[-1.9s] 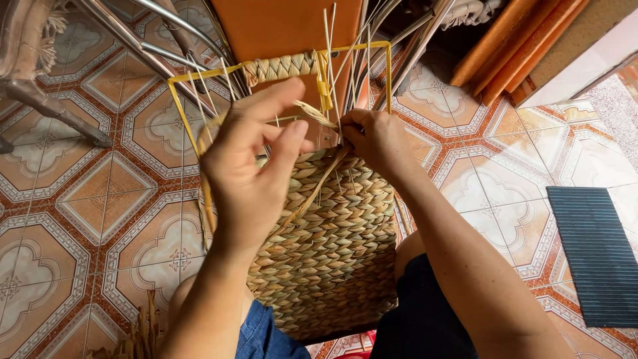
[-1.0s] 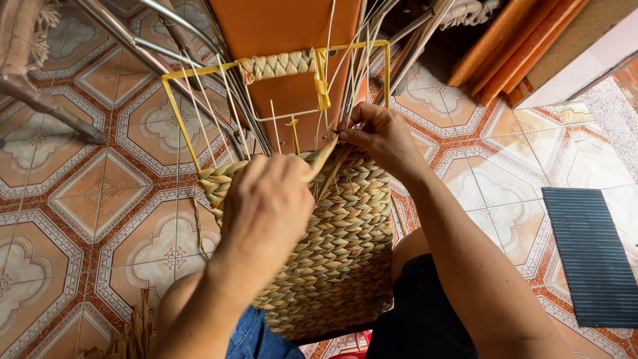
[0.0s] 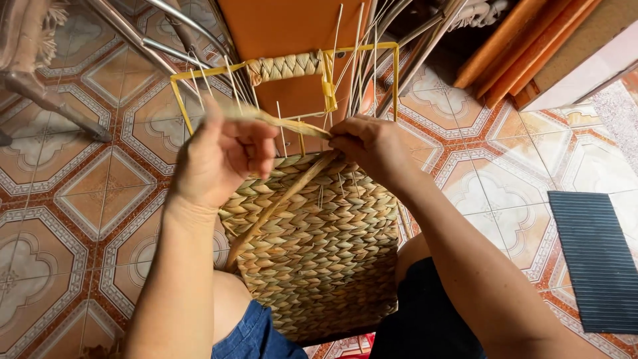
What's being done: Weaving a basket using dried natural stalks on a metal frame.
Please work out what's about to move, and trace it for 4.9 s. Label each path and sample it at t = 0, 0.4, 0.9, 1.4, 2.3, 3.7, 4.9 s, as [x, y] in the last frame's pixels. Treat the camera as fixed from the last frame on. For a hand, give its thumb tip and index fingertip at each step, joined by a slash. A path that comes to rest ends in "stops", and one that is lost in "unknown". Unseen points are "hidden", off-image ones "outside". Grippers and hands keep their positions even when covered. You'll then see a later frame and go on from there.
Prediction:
dried tan stalk: [279, 204] [279, 204] [279, 204] [279, 204] [231, 100] [285, 150] hidden
thin greenish dried stalk: [279, 122] [279, 57] [367, 176] [277, 161] hidden [299, 181] [255, 130]
left hand: [255, 121]/[290, 149] [328, 134]/[333, 127] [333, 163]/[336, 137] [263, 166]/[255, 166] [315, 150]/[307, 145] [292, 162]/[271, 146] [300, 182]/[274, 168]
right hand: [335, 140]/[329, 136] [348, 136]/[344, 130] [338, 138]/[332, 139] [337, 134]/[339, 134] [332, 133]/[331, 126] [324, 143]/[318, 141] [309, 145]/[311, 140]

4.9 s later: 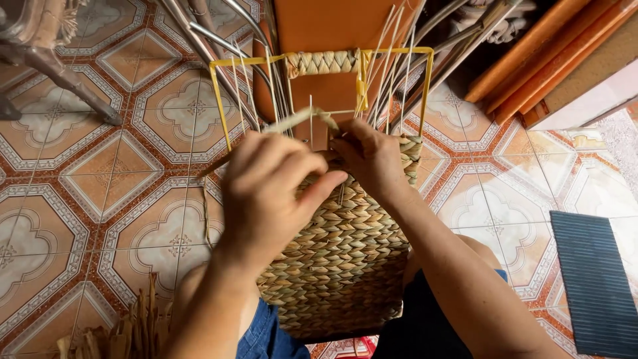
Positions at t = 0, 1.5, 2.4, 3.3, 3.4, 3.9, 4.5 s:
woven basket on yellow metal frame: [329, 217] [332, 214] [336, 201] [325, 209] [313, 214] stops
dried tan stalk: hidden [316, 181] [316, 181] [316, 181] [308, 173] [200, 160] [246, 181]
thin greenish dried stalk: [289, 123] [303, 68] [307, 118] [210, 157] stops
left hand: [335, 176]/[313, 160] [326, 130]/[328, 128] [296, 139]/[300, 142] [295, 198]/[275, 161] [310, 204]/[297, 151] [289, 165]/[279, 162] [293, 147]/[304, 142]
right hand: [336, 142]/[339, 137] [339, 138]/[339, 143] [445, 157]/[431, 181] [352, 123]/[341, 121] [326, 134]/[316, 121] [309, 147]/[311, 144] [315, 139]/[313, 134]

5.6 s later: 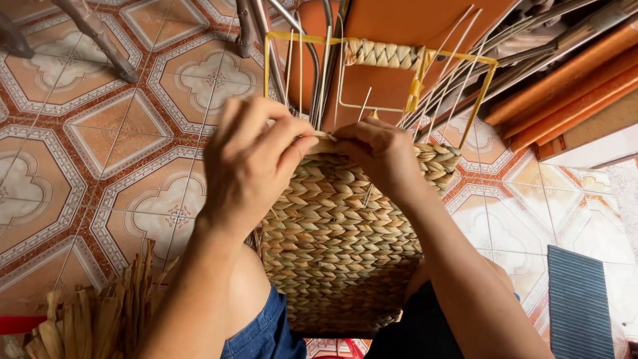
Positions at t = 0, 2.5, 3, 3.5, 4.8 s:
dried tan stalk: [321, 143] [304, 168] [305, 167] [301, 170] hidden
right hand: [337, 143]/[335, 135] [338, 137]/[341, 134] [339, 137]/[341, 133] [341, 135]/[342, 133] [344, 118]/[345, 119]

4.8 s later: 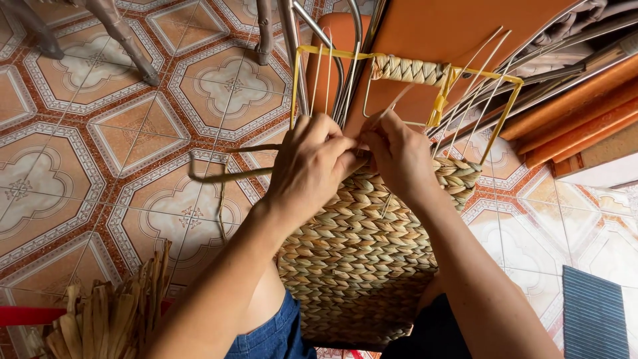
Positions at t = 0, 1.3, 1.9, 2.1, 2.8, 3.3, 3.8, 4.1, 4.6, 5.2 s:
dried tan stalk: hidden [327, 133] [227, 142] [310, 226] hidden hidden hidden hidden hidden hidden
long dried stalk: [239, 176] [216, 174] [222, 202] [222, 211] [223, 239] [191, 145] [160, 154] [158, 156] [220, 159] [170, 179]
broad dried tan stalk: hidden hidden hidden hidden hidden hidden [306, 209] [306, 209] [275, 150] [236, 77]
left hand: [353, 166]/[346, 149] [319, 112]/[314, 118] [340, 109]/[339, 119] [289, 120]/[319, 125] [311, 174]/[307, 153] [314, 144]/[296, 134] [324, 125]/[331, 119] [301, 143]/[276, 111] [318, 175]/[294, 146] [291, 136]/[277, 139]
right hand: [368, 132]/[369, 132] [338, 143]/[343, 139] [352, 130]/[353, 133] [339, 134]/[337, 136] [342, 132]/[343, 125] [323, 135]/[326, 132] [334, 128]/[328, 129] [319, 141]/[316, 131] [323, 130]/[328, 128] [311, 134]/[313, 128]

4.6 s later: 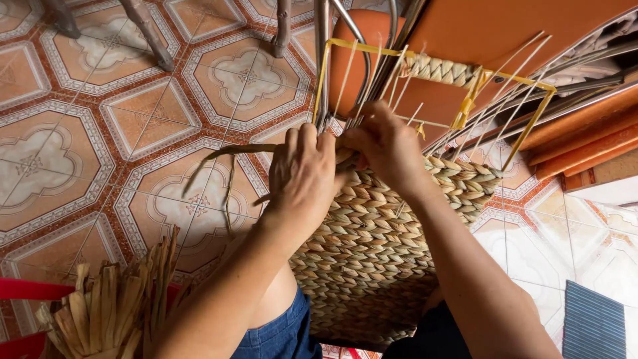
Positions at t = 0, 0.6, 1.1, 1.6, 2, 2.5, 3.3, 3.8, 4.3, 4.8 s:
long dried stalk: [249, 149] [209, 164] [305, 172] [314, 165] [320, 160] [284, 171] [227, 189] [234, 96] [196, 37] [449, 32]
broad dried tan stalk: [318, 144] [286, 68] [237, 120] [306, 46] [309, 140] [279, 130] [229, 114] [196, 116] [254, 146] [298, 169]
left hand: [344, 173]/[324, 142] [331, 132]/[316, 133] [325, 144]/[328, 142] [331, 144]/[342, 146] [314, 143]/[300, 124] [302, 156]/[302, 135] [312, 127]/[311, 132] [316, 134]/[308, 133] [315, 102]/[325, 102] [307, 115]/[313, 111]
right hand: [354, 129]/[358, 127] [342, 132]/[345, 126] [352, 124]/[347, 123] [347, 127]/[341, 126] [339, 126]/[339, 123] [360, 114]/[352, 112] [328, 130]/[330, 131] [337, 117]/[343, 110] [327, 119]/[330, 117] [326, 122]/[328, 112]

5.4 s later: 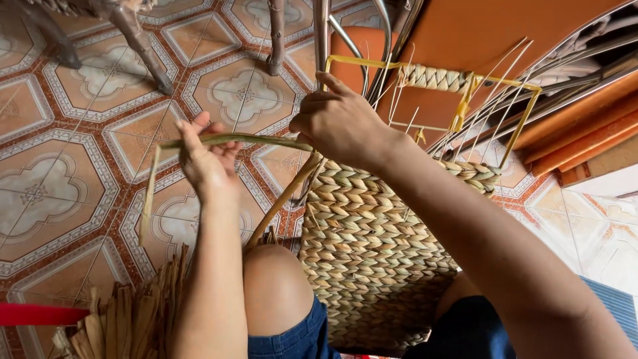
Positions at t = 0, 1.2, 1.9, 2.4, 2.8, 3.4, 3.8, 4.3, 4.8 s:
woven basket on yellow metal frame: [384, 227] [395, 227] [400, 228] [401, 228] [401, 229] [399, 223] stops
long dried stalk: [224, 139] [196, 90] [265, 127] [251, 175] [325, 230] [455, 172] [378, 152] [372, 150] hidden
broad dried tan stalk: [282, 199] [246, 121] [353, 105] [385, 220] [366, 232] [364, 204] [372, 199] [414, 121] [391, 94]
left hand: [184, 124]/[207, 119] [304, 141]/[304, 146] [325, 136]/[341, 139] [320, 146]/[319, 132] [332, 135]/[336, 134] [336, 128]/[341, 129] [339, 119]/[343, 127] [351, 142]/[350, 135] [347, 128]/[348, 124]
right hand: [301, 136]/[302, 133] [280, 119]/[291, 112] [347, 132]/[342, 113] [341, 174]/[344, 163] [356, 174]/[345, 154] [365, 151]/[367, 128] [392, 158]/[407, 157] [388, 136]/[378, 123] [361, 140]/[358, 127]

